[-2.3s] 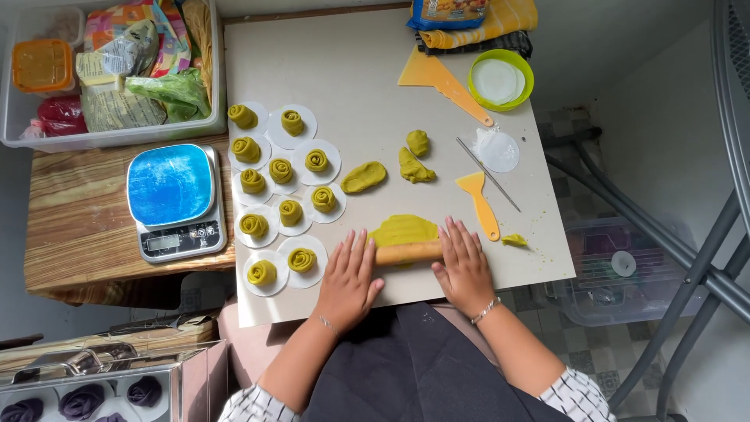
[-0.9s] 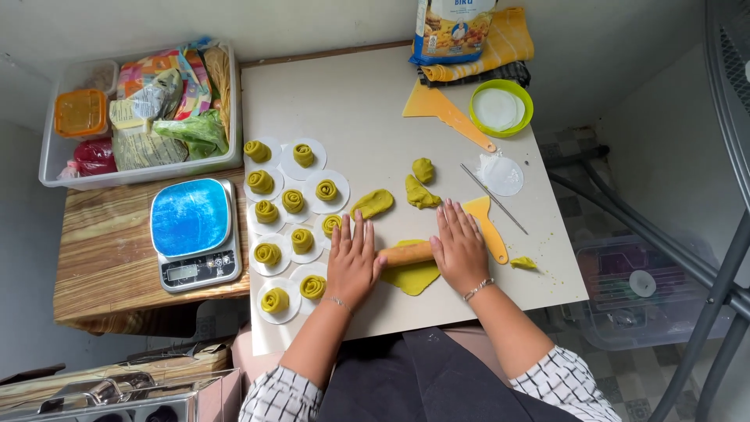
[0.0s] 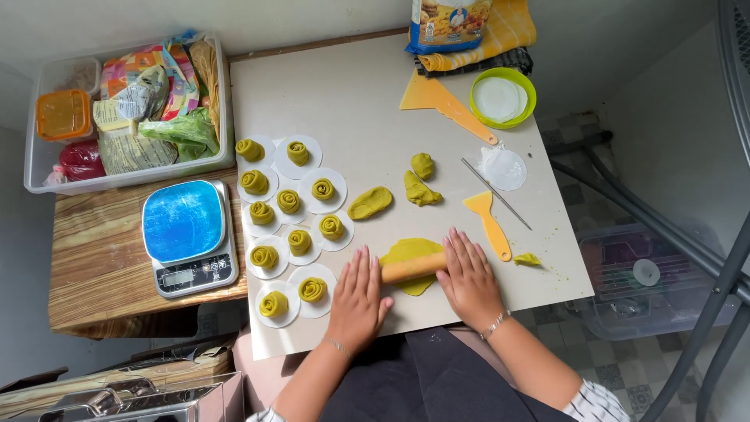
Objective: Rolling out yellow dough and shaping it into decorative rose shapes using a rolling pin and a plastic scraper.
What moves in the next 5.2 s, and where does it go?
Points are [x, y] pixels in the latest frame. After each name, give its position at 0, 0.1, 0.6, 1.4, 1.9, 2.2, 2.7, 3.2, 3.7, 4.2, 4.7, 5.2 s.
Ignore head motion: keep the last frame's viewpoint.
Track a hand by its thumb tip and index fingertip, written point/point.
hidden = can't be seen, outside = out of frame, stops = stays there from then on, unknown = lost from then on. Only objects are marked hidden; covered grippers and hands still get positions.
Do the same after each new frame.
wooden rolling pin: [414, 268] [417, 278] [404, 249] [406, 255] [401, 242] [411, 262] [407, 250] [417, 268] [417, 278] [414, 257] [415, 273] [423, 285]
left hand: [395, 299]/[376, 259] [397, 318]/[382, 280] [388, 253]/[368, 217] [390, 274]/[370, 237] [383, 249]/[368, 216] [391, 292]/[377, 256] [374, 230]/[366, 203] [389, 267]/[376, 236] [396, 294]/[378, 259] [388, 253]/[368, 221] [396, 285]/[379, 248] [399, 324]/[385, 282]
right hand: [438, 274]/[445, 240] [445, 295]/[450, 260] [429, 235]/[435, 203] [429, 248]/[435, 217] [422, 225]/[428, 195] [431, 275]/[439, 239] [430, 208]/[439, 178] [448, 247]/[451, 219] [453, 270]/[456, 240] [441, 227]/[447, 200] [446, 259]/[452, 230] [455, 285]/[464, 254]

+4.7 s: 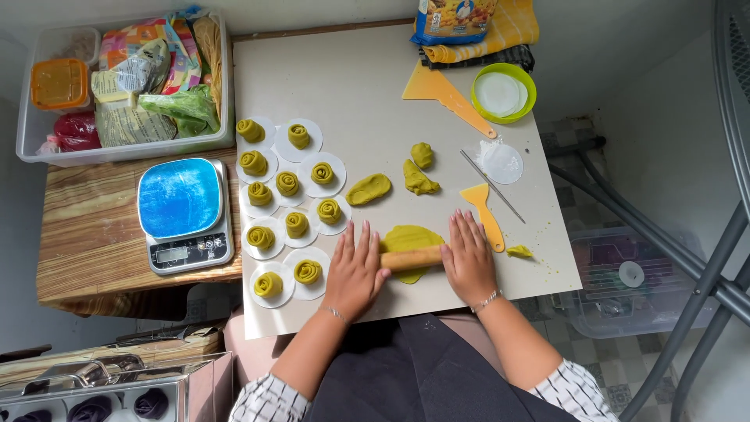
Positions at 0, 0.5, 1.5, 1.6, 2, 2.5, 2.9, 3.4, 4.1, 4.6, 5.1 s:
wooden rolling pin: [411, 259] [418, 271] [405, 238] [400, 233] [407, 260] [400, 235] [403, 244] [402, 253] [400, 247] [409, 241] [413, 271]
left hand: [391, 270]/[377, 234] [393, 308]/[382, 266] [379, 231]/[360, 199] [376, 224]/[355, 192] [387, 280]/[368, 242] [373, 224]/[349, 192] [377, 243]/[350, 212] [382, 265]/[357, 232] [383, 261]/[360, 227] [392, 243]/[379, 219] [396, 304]/[388, 263]
right hand: [442, 247]/[449, 219] [449, 272]/[460, 242] [438, 207]/[446, 181] [433, 201]/[443, 172] [444, 250]/[448, 221] [430, 204]/[437, 176] [433, 223]/[440, 199] [435, 243]/[441, 213] [431, 232]/[434, 205] [429, 226]/[434, 199] [444, 296]/[447, 264]

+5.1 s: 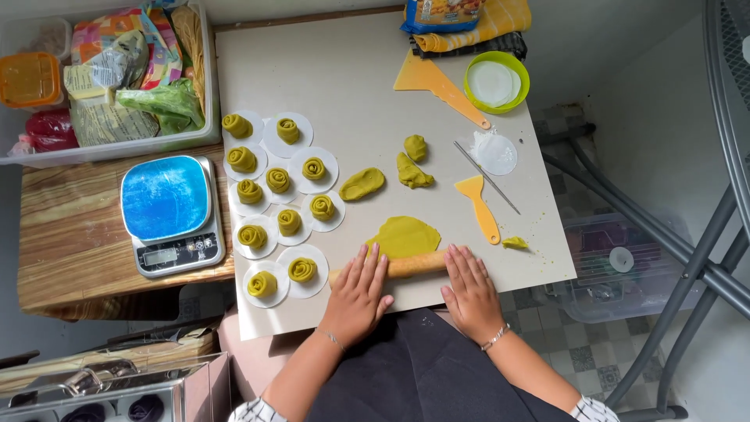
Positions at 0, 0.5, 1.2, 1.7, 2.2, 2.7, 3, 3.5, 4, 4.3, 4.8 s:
wooden rolling pin: [410, 265] [410, 264] [413, 259] [399, 228] [407, 243] [411, 246] [401, 225] [413, 247] [410, 229] [418, 249] [403, 220]
left hand: [394, 298]/[385, 257] [393, 301]/[384, 257] [391, 288]/[379, 248] [374, 217]/[354, 182] [384, 251]/[369, 213] [387, 265]/[368, 227] [378, 215]/[355, 179] [392, 273]/[373, 233] [384, 228]/[366, 193] [394, 276]/[377, 237] [377, 214]/[357, 180]
right hand: [442, 289]/[444, 257] [444, 288]/[444, 255] [439, 274]/[444, 244] [425, 199]/[433, 172] [438, 238]/[445, 210] [441, 247]/[449, 218] [429, 200]/[435, 177] [442, 252]/[449, 222] [436, 212]/[441, 191] [447, 257]/[456, 230] [432, 191]/[439, 169]

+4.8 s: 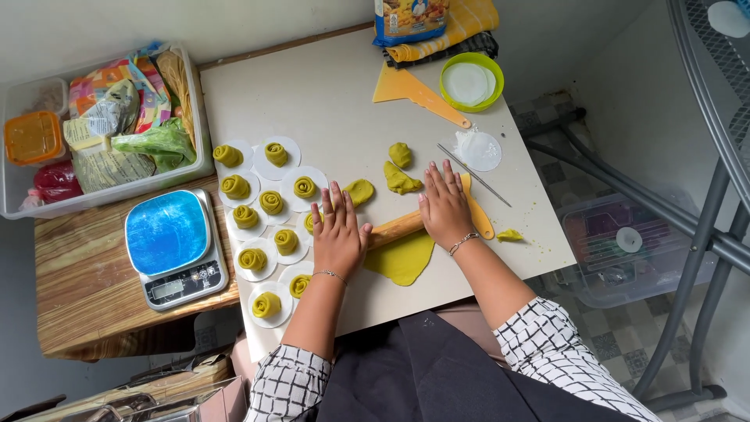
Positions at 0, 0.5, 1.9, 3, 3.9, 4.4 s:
wooden rolling pin: [396, 227] [411, 245] [410, 247] [447, 193] [440, 175] [440, 175]
left hand: [370, 225]/[346, 194] [389, 266]/[368, 231] [394, 277]/[373, 243] [428, 265]/[419, 230] [419, 262]/[421, 234] unknown
right hand: [420, 196]/[425, 173] [443, 235]/[447, 212] [441, 239]/[441, 217] [457, 238]/[475, 228] [505, 248]/[511, 231] [514, 237]/[510, 237]

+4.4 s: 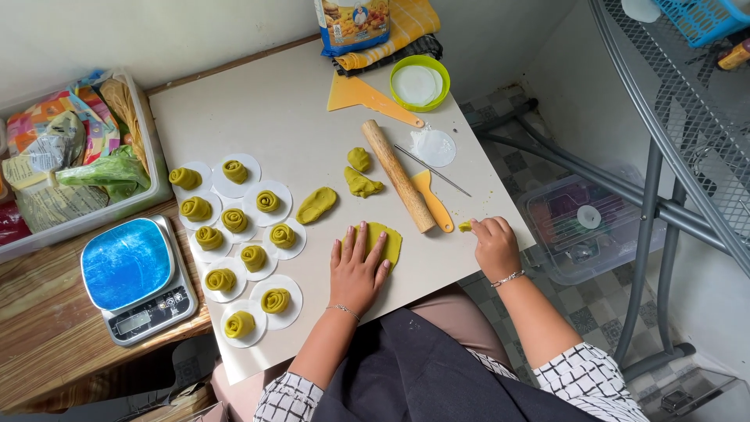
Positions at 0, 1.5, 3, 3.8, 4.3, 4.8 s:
right hand: [475, 227]/[472, 227] [482, 221]/[481, 216] [479, 225]/[477, 222] [484, 239]/[478, 235] [485, 235]/[483, 227] [436, 234]/[428, 238]

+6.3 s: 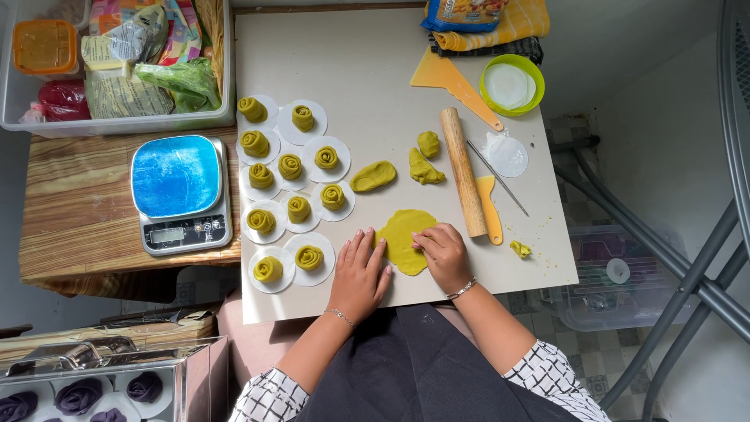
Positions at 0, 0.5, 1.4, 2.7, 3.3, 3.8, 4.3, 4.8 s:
small orange plastic scraper: [490, 207] [490, 207] [488, 204] [456, 229] [442, 231] [440, 233] [440, 231] [484, 222]
left hand: [388, 269]/[385, 241] [389, 268]/[385, 240] [419, 273]/[422, 244] stops
right hand: [415, 241]/[414, 237] [417, 238]/[415, 237] [492, 226]/[505, 219] [455, 229]/[464, 231] [440, 234]/[442, 228] [437, 231]/[442, 232] [438, 228]/[444, 234] [482, 219]/[489, 224]

